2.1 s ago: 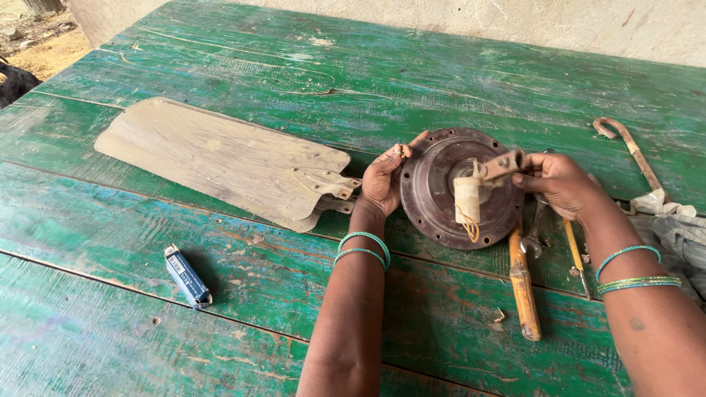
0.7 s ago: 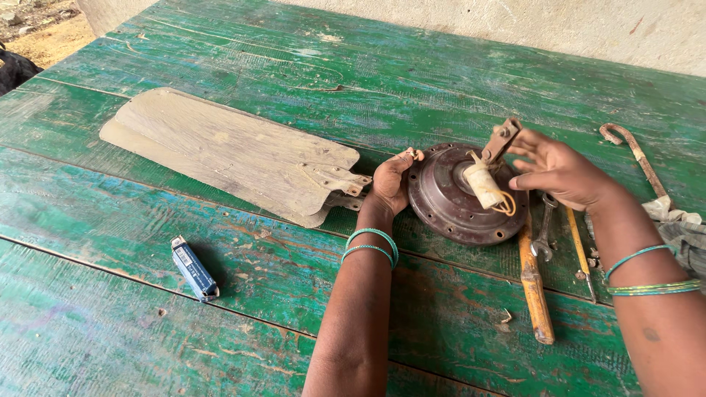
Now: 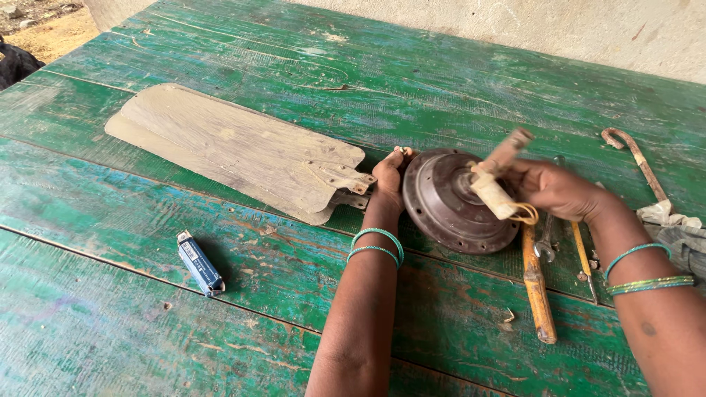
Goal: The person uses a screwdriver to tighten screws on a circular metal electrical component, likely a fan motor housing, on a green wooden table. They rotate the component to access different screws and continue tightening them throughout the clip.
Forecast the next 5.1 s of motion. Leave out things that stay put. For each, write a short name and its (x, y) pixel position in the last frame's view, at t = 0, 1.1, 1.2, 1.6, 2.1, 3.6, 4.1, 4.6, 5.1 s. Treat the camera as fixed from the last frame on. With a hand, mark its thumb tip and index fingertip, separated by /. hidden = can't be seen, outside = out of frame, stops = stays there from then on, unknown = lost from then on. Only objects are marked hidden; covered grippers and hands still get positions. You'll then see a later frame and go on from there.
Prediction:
left hand: (399, 147)/(412, 150) (407, 145)/(416, 151) (407, 145)/(417, 150) (412, 147)/(423, 151) (410, 142)/(426, 152) (403, 146)/(432, 149) (400, 156)/(416, 155) (406, 153)/(427, 157) (406, 151)/(429, 157)
right hand: (513, 204)/(488, 172) (462, 208)/(468, 172) (466, 221)/(473, 157) (458, 233)/(466, 166) (451, 226)/(472, 167) (463, 193)/(468, 163) (457, 199)/(455, 167) (463, 195)/(461, 160) (469, 242)/(470, 163)

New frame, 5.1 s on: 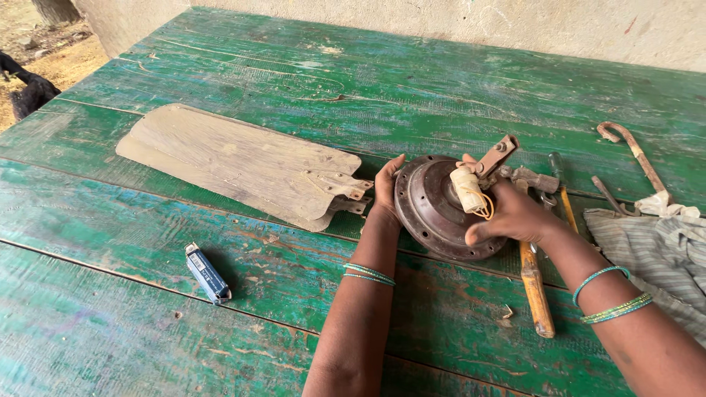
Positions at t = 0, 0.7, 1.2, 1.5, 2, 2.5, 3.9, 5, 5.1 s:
left hand: (402, 154)/(425, 159) (414, 153)/(438, 147) (404, 160)/(425, 153) (405, 164)/(424, 157) (406, 155)/(428, 150) (407, 155)/(427, 150) (409, 159)/(424, 154) (410, 151)/(432, 149) (418, 150)/(439, 144)
right hand: (466, 239)/(464, 163) (452, 236)/(468, 178) (446, 224)/(465, 174) (445, 238)/(452, 179) (441, 232)/(455, 179) (442, 229)/(459, 178) (474, 194)/(471, 170) (452, 251)/(443, 158) (463, 259)/(448, 157)

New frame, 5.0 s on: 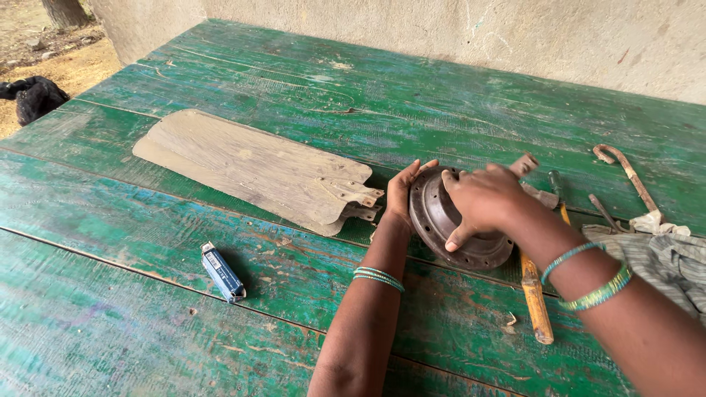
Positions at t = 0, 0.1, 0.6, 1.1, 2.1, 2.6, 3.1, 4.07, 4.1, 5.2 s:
round brown metal fan motor with shaft and capacitor: (461, 217) (462, 217) (477, 215) (473, 217) (460, 218) (464, 218) (464, 220) (453, 222) stops
left hand: (417, 161)/(438, 160) (424, 160)/(444, 155) (445, 164)/(478, 147) (431, 168)/(464, 150) (419, 167)/(443, 150) (412, 172)/(437, 155) (414, 172)/(439, 154) (410, 174)/(426, 172) (410, 173)/(426, 171) (410, 166)/(433, 171)
right hand: (457, 256)/(449, 168) (467, 265)/(455, 167) (477, 242)/(476, 185) (467, 235)/(463, 192) (507, 188)/(493, 181) (520, 199)/(502, 176) (534, 195)/(506, 177) (489, 208)/(478, 181) (487, 210)/(476, 182) (468, 204)/(468, 190)

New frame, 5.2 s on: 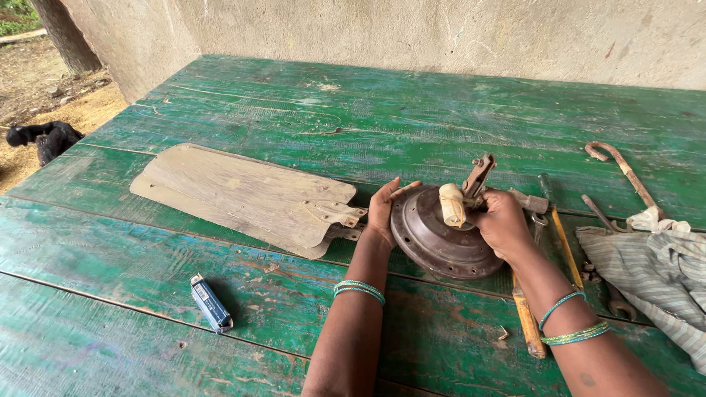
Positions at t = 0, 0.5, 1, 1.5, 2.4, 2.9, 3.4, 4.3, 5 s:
round brown metal fan motor with shaft and capacitor: (447, 229) (442, 216) (440, 220) (442, 217) (455, 199) (467, 201) (463, 199) (440, 196) (425, 189)
left hand: (396, 178)/(420, 182) (392, 168)/(430, 168) (407, 179)/(425, 175) (396, 167)/(426, 170) (431, 129)/(449, 151) (463, 134)/(450, 135) (454, 136)/(437, 131) (428, 180)/(429, 143) (393, 154)/(414, 155)
right hand: (456, 213)/(455, 200) (461, 201)/(460, 189) (461, 207)/(457, 196) (465, 212)/(459, 184) (483, 191)/(488, 169) (491, 197)/(498, 181) (488, 192)/(491, 181) (464, 201)/(484, 183) (442, 202)/(456, 189)

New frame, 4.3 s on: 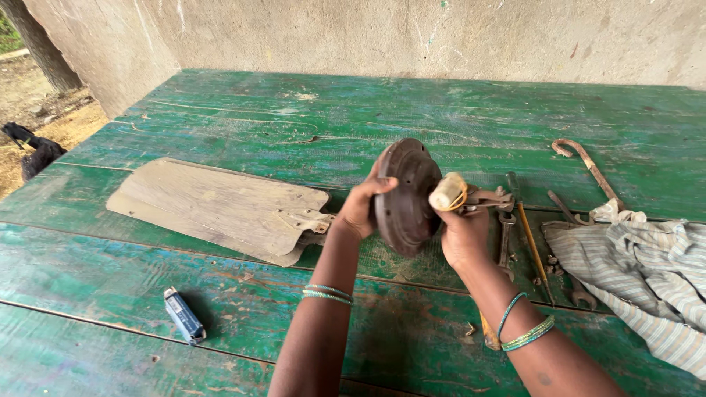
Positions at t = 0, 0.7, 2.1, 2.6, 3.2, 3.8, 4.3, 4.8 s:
round brown metal fan motor with shaft and capacitor: (410, 197) (397, 191) (391, 188) (394, 190) (396, 200) (394, 201) (399, 201) (404, 200)
left hand: (393, 182)/(397, 146) (362, 158)/(385, 158) (349, 163)/(367, 159) (351, 164)/(366, 159) (354, 173)/(376, 165) (352, 155)/(375, 159) (358, 154)/(378, 144) (371, 160)/(377, 145)
right hand: (436, 201)/(454, 182) (413, 203)/(427, 189) (403, 200)/(410, 192) (405, 204)/(414, 185) (405, 197)/(413, 184) (408, 200)/(415, 187) (417, 195)/(425, 182) (421, 194)/(428, 181)

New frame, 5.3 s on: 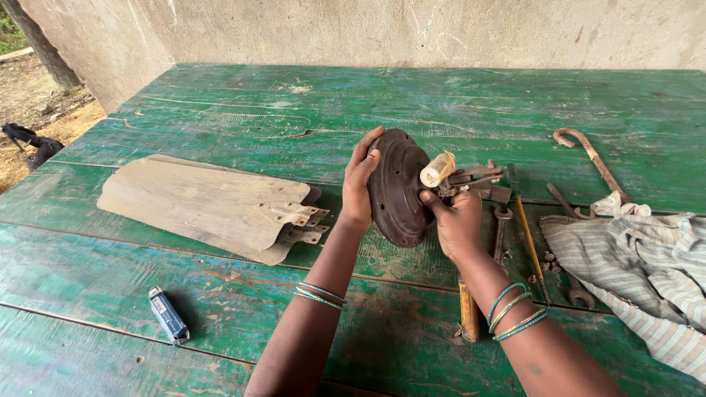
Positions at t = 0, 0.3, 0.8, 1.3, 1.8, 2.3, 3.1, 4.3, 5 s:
round brown metal fan motor with shaft and capacitor: (402, 189) (401, 190) (399, 188) (395, 193) (399, 196) (396, 198) (391, 195) (409, 225) (412, 228)
left hand: (373, 152)/(381, 126) (370, 141)/(385, 131) (372, 138)/(389, 130) (362, 143)/(383, 143) (368, 147)/(396, 138) (353, 159)/(387, 142) (357, 145)/(376, 147) (356, 187)/(367, 186) (363, 198)/(371, 215)
right hand: (421, 195)/(427, 181) (420, 201)/(429, 184) (417, 199)/(432, 175) (403, 208)/(423, 179) (406, 220)/(410, 206) (403, 226)/(401, 204) (402, 209)/(408, 186) (409, 209)/(421, 193) (419, 217)/(423, 199)

